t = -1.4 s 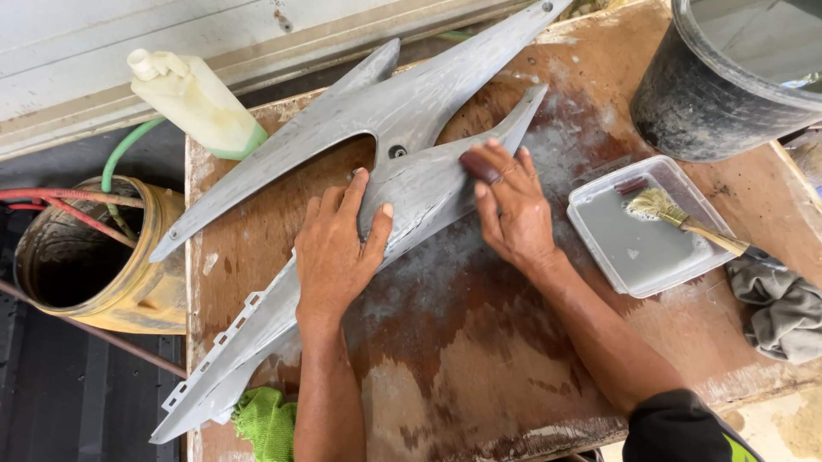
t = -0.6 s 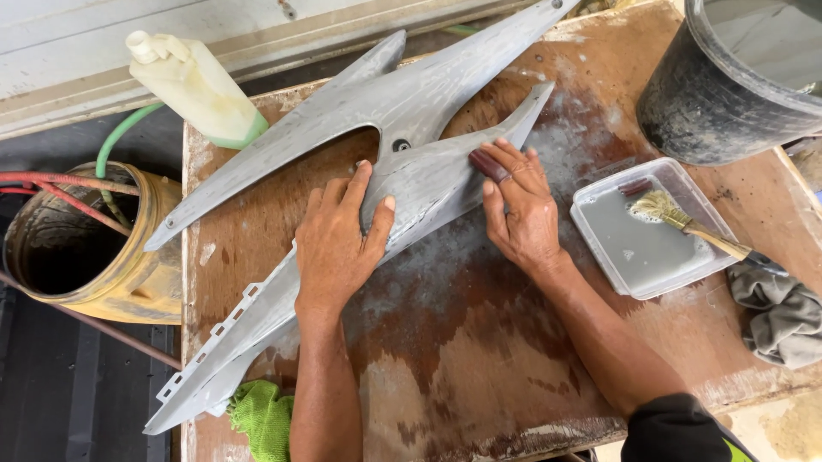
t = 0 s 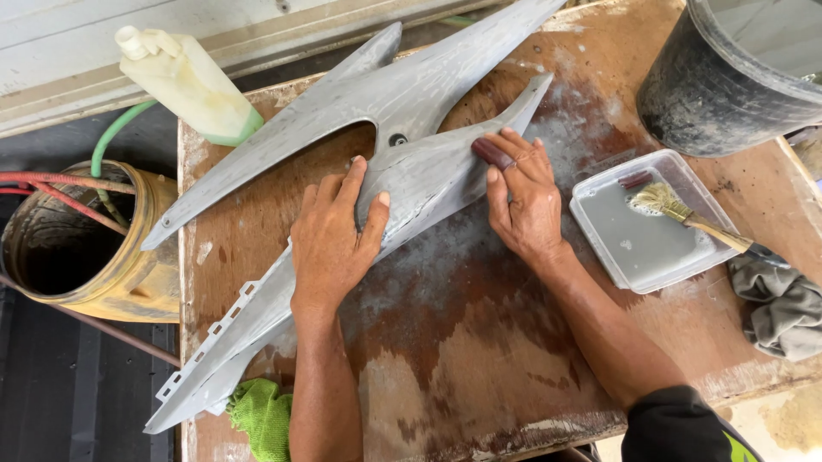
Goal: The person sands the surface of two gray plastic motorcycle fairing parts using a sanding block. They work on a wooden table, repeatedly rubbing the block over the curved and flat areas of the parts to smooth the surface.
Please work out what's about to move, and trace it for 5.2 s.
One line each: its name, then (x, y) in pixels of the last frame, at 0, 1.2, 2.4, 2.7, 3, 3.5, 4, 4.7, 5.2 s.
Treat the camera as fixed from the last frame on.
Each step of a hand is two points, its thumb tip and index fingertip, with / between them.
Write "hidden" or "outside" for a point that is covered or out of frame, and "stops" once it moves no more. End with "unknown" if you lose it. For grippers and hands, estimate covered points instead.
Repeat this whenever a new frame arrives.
gray fairing with slotted tabs: (399, 205) (396, 210) (397, 223) (396, 224) (396, 224) (396, 225) (396, 226) (395, 222) (393, 216)
maroon sanding block: (492, 153) (468, 171) (439, 180) (432, 183) (433, 180) (423, 189) (423, 192) (430, 185) (444, 173)
left hand: (384, 197)/(363, 164) (377, 203)/(363, 166) (372, 198)/(376, 173) stops
right hand: (490, 168)/(475, 145) (465, 185)/(453, 167) (439, 198)/(425, 172) (431, 205)/(416, 178) (433, 197)/(418, 173) (424, 208)/(407, 180) (419, 213)/(406, 182) (425, 206)/(413, 176) (441, 194)/(431, 166)

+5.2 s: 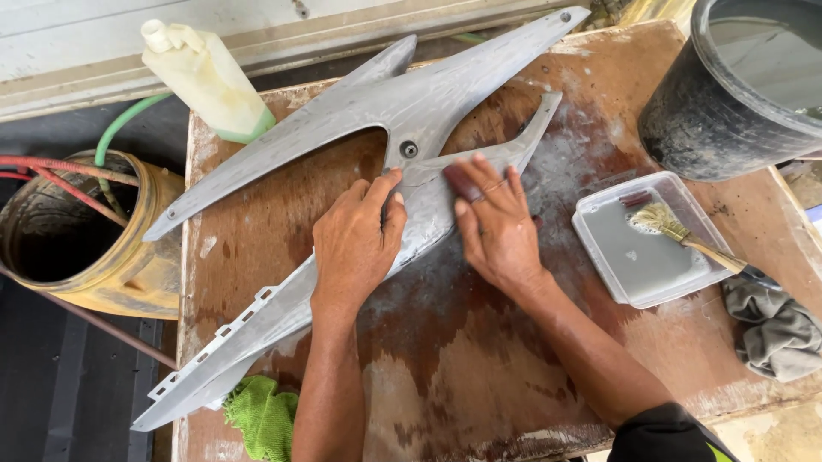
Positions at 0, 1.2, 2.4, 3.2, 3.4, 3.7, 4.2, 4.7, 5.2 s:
gray fairing with slotted tabs: (414, 218) (412, 214) (399, 224) (396, 226) stops
maroon sanding block: (462, 181) (484, 187) (436, 235) (442, 212) (426, 234) (437, 204) (413, 224) (438, 186) (409, 220)
left hand: (391, 196)/(398, 178) (391, 194)/(396, 175) (382, 198)/(386, 177) (372, 199)/(384, 178) (371, 201)/(382, 177) (367, 202)/(379, 172) (372, 204)/(382, 178) stops
right hand: (458, 201)/(450, 173) (479, 203)/(469, 176) (434, 248)/(415, 222) (440, 231)/(425, 202) (424, 247)/(409, 222) (434, 220)/(422, 193) (414, 240)/(395, 219) (438, 204)/(424, 182) (410, 236)/(393, 213)

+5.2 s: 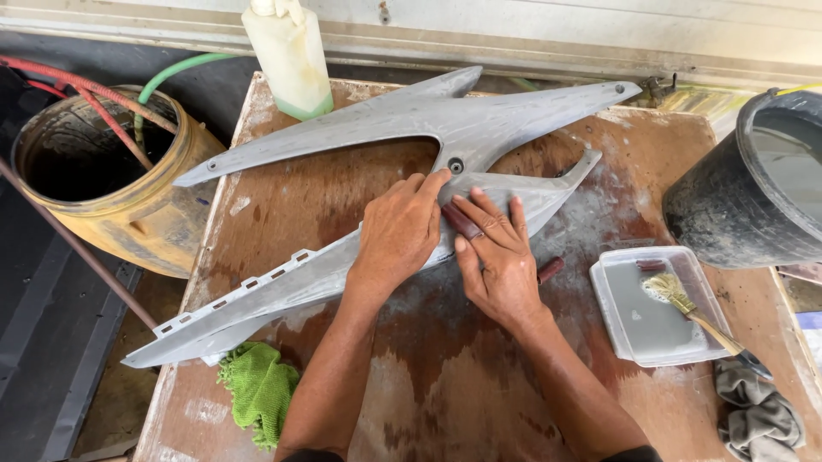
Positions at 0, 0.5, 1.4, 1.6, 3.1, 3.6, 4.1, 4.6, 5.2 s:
gray fairing with slotted tabs: (444, 228) (452, 224) (459, 218) (462, 219) (465, 217) (468, 216) (459, 213) (449, 218) (449, 220)
maroon sanding block: (461, 221) (497, 197) (489, 216) (513, 204) (537, 198) (558, 194) (494, 228) (473, 243) (503, 226)
left hand: (431, 199)/(446, 176) (441, 198)/(447, 180) (450, 198)/(453, 178) (453, 199)/(452, 178) (459, 199)/(456, 175) (462, 198)/(458, 175) (451, 192)/(457, 175) (443, 191)/(450, 177) (442, 190)/(448, 173)
right hand: (458, 236)/(447, 211) (492, 211)/(484, 184) (490, 229)/(481, 202) (509, 219)/(500, 191) (530, 213)/(526, 186) (549, 208)/(547, 182) (488, 242)/(482, 216) (471, 253)/(459, 226) (495, 240)/(490, 211)

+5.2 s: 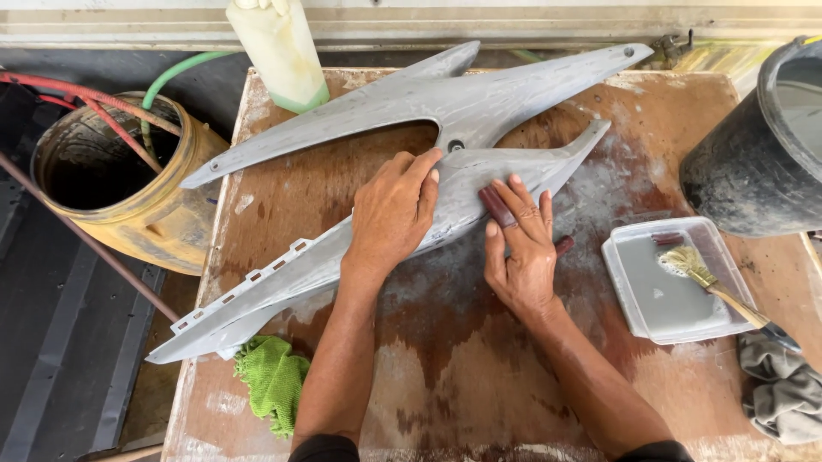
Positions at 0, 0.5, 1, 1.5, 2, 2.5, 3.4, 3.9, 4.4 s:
gray fairing with slotted tabs: (442, 205) (420, 212) (431, 221) (425, 220) (423, 220) (424, 220) (420, 214) (411, 203) (410, 201)
maroon sanding block: (497, 207) (512, 193) (500, 200) (456, 220) (458, 218) (493, 182) (464, 218) (452, 222) (480, 195)
left hand: (431, 175)/(437, 157) (386, 186)/(377, 199) (420, 178)/(408, 207) (414, 176)/(404, 203) (415, 177)/(405, 202) (415, 177)/(405, 203) (405, 172)/(399, 196) (390, 163)/(386, 178) (390, 169)/(389, 179)
right hand: (490, 222)/(483, 193) (506, 207)/(498, 184) (495, 216)/(484, 186) (451, 237)/(441, 208) (454, 230)/(440, 204) (489, 199)/(478, 172) (458, 231)/(447, 202) (448, 237)/(439, 211) (473, 212)/(466, 183)

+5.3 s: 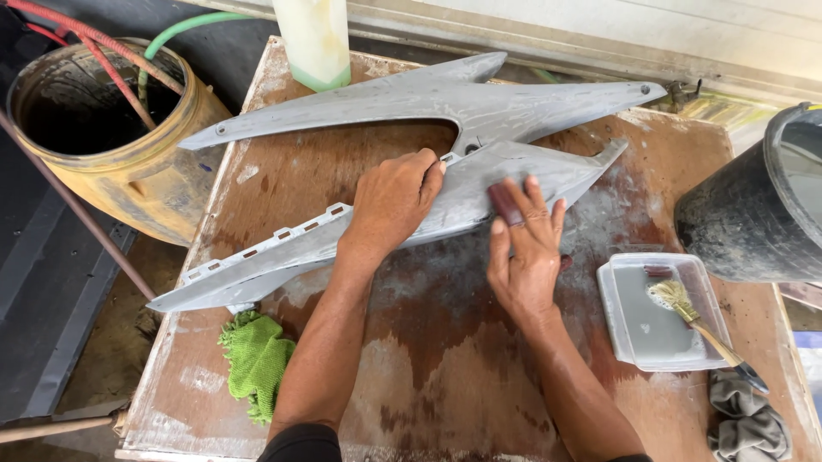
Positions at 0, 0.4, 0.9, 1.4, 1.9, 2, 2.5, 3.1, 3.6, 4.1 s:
gray fairing with slotted tabs: (444, 205) (447, 209) (444, 212) (450, 213) (452, 215) (452, 215) (453, 220) (458, 233) stops
maroon sanding block: (505, 203) (493, 212) (472, 223) (529, 190) (545, 179) (521, 196) (541, 182) (494, 214) (514, 191) (517, 191)
left hand: (438, 163)/(426, 183) (441, 166)/(426, 188) (441, 171)/(426, 191) (442, 176)/(426, 196) (445, 178)/(427, 198) (446, 178)/(428, 198) (450, 180)/(428, 201) (458, 189)/(439, 209) (459, 194)/(441, 212) (459, 199)/(441, 216)
right hand: (496, 220)/(490, 190) (487, 224)/(481, 196) (468, 236)/(459, 209) (526, 203)/(515, 177) (535, 197)/(527, 170) (518, 210)/(505, 183) (534, 199)/(525, 169) (490, 227)/(477, 205) (514, 204)/(502, 182) (513, 205)/(503, 185)

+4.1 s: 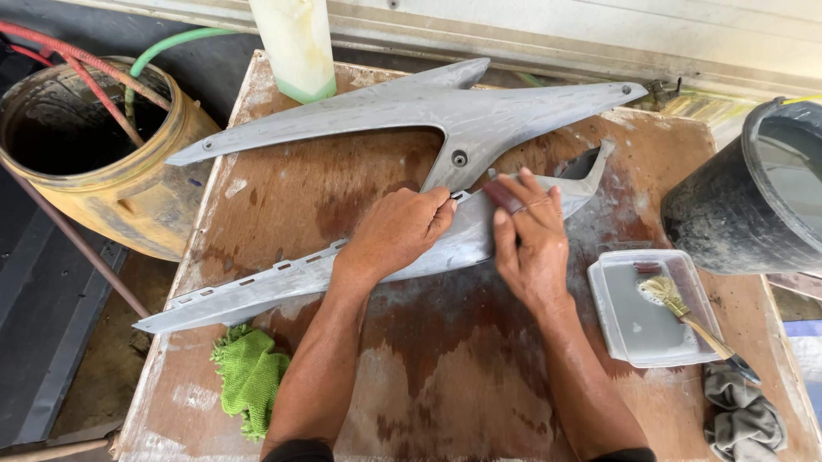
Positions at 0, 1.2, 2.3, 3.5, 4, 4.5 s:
maroon sanding block: (502, 196) (494, 205) (509, 196) (522, 197) (500, 213) (537, 197)
left hand: (446, 206)/(429, 223) (450, 204)/(430, 224) (448, 204)/(430, 222) (447, 197)/(427, 220) (449, 199)/(429, 218) (448, 202)/(407, 222)
right hand: (499, 210)/(489, 191) (493, 219)/(483, 200) (504, 210)/(495, 196) (516, 210)/(511, 185) (494, 224)/(487, 196) (529, 209)/(521, 193)

